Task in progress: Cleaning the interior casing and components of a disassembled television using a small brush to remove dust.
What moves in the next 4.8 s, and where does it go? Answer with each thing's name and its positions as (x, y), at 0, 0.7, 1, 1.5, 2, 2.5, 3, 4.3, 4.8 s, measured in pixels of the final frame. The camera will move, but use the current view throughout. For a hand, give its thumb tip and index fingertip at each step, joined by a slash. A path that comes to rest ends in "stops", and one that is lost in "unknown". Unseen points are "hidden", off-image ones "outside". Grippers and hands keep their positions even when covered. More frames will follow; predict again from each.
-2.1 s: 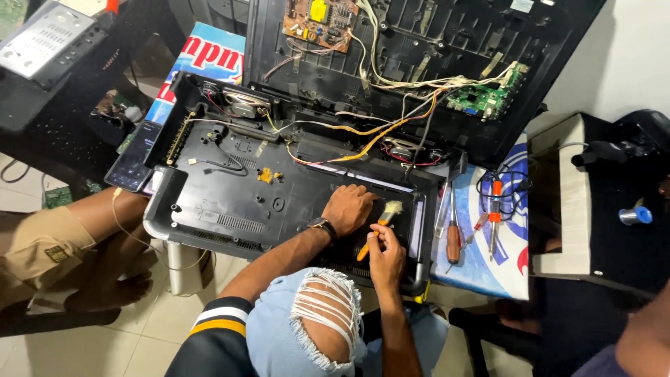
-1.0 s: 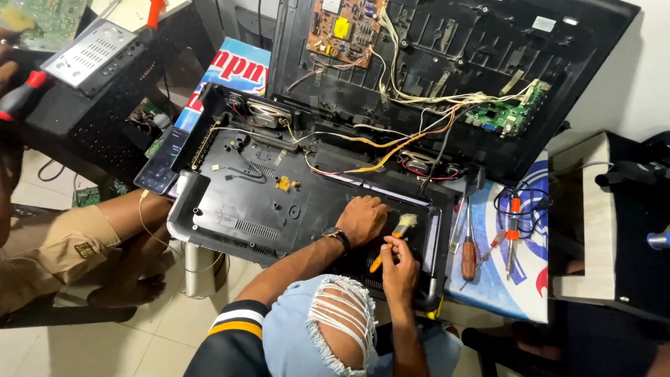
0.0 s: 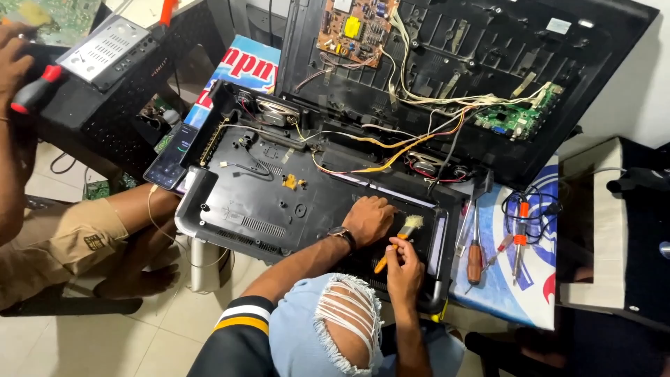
left hand: (391, 217)/(387, 217) (391, 216)/(386, 217) (391, 217)/(387, 217) (394, 218)/(391, 214) (389, 218)/(387, 215) (390, 219)/(386, 216) (391, 218)/(389, 213) (398, 227)/(399, 225) (393, 223)/(396, 221)

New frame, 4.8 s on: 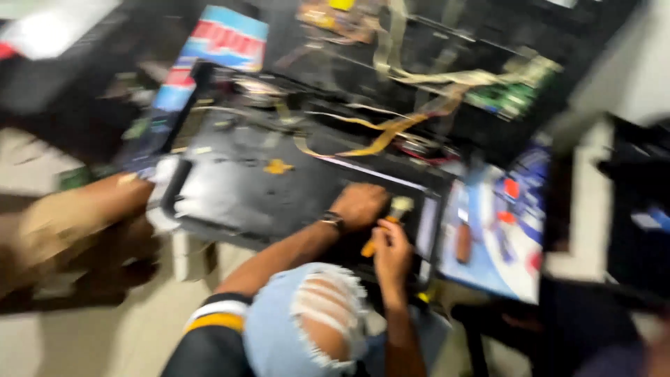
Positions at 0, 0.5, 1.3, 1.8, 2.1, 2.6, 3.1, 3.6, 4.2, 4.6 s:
small orange-handled paintbrush: (386, 224) (389, 230) (394, 227) (393, 227) (390, 227) (389, 229) (390, 229) (389, 229) (387, 234) (400, 230)
left hand: (381, 204)/(385, 201) (378, 207)/(386, 202) (375, 207)/(387, 197) (385, 215)/(386, 197) (390, 213)/(388, 191) (386, 215)/(385, 194) (382, 218)/(385, 199) (381, 218)/(384, 199) (385, 218)/(390, 198) (382, 214)/(388, 192)
right hand: (377, 231)/(380, 222) (379, 235)/(383, 228) (382, 233)/(384, 226) (381, 235)/(384, 227) (379, 235)/(382, 226) (379, 236)/(383, 227) (380, 236)/(383, 227) (380, 236)/(382, 227) (382, 237)/(386, 228) (389, 238)/(393, 229)

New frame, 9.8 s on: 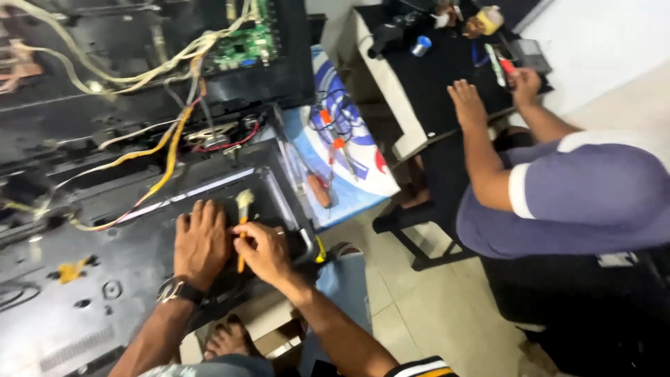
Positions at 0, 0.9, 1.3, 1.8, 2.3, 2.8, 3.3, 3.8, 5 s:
left hand: (231, 232)/(220, 207) (235, 235)/(220, 210) (237, 228)/(226, 207) (233, 232)/(225, 213) (231, 235)/(223, 211) (229, 229)/(221, 223) (232, 227)/(223, 213) stops

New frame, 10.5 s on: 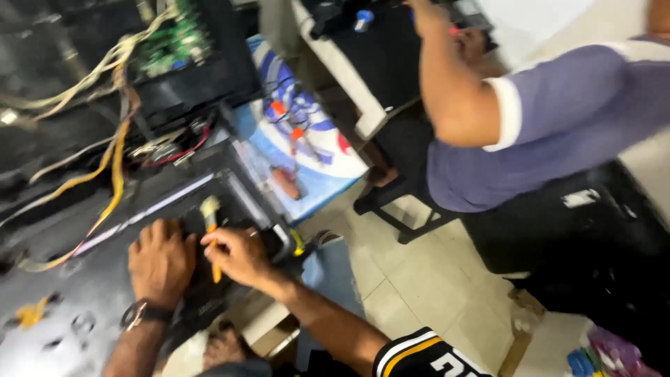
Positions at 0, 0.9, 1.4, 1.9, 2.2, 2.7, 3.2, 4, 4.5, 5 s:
left hand: (190, 239)/(178, 229) (194, 243)/(182, 230) (198, 244)/(185, 228) (194, 239)/(186, 225) (199, 241)/(185, 226) (199, 242)/(186, 224) (209, 240)/(183, 221) (202, 239)/(183, 218) (201, 243)/(176, 220) (198, 247)/(173, 225)
right hand: (209, 251)/(206, 242) (210, 255)/(205, 246) (209, 254)/(205, 245) (211, 255)/(208, 246) (209, 255)/(206, 246) (210, 255)/(207, 246) (207, 256)/(203, 247) (206, 254)/(200, 247) (205, 253)/(200, 244) (201, 259)/(195, 251)

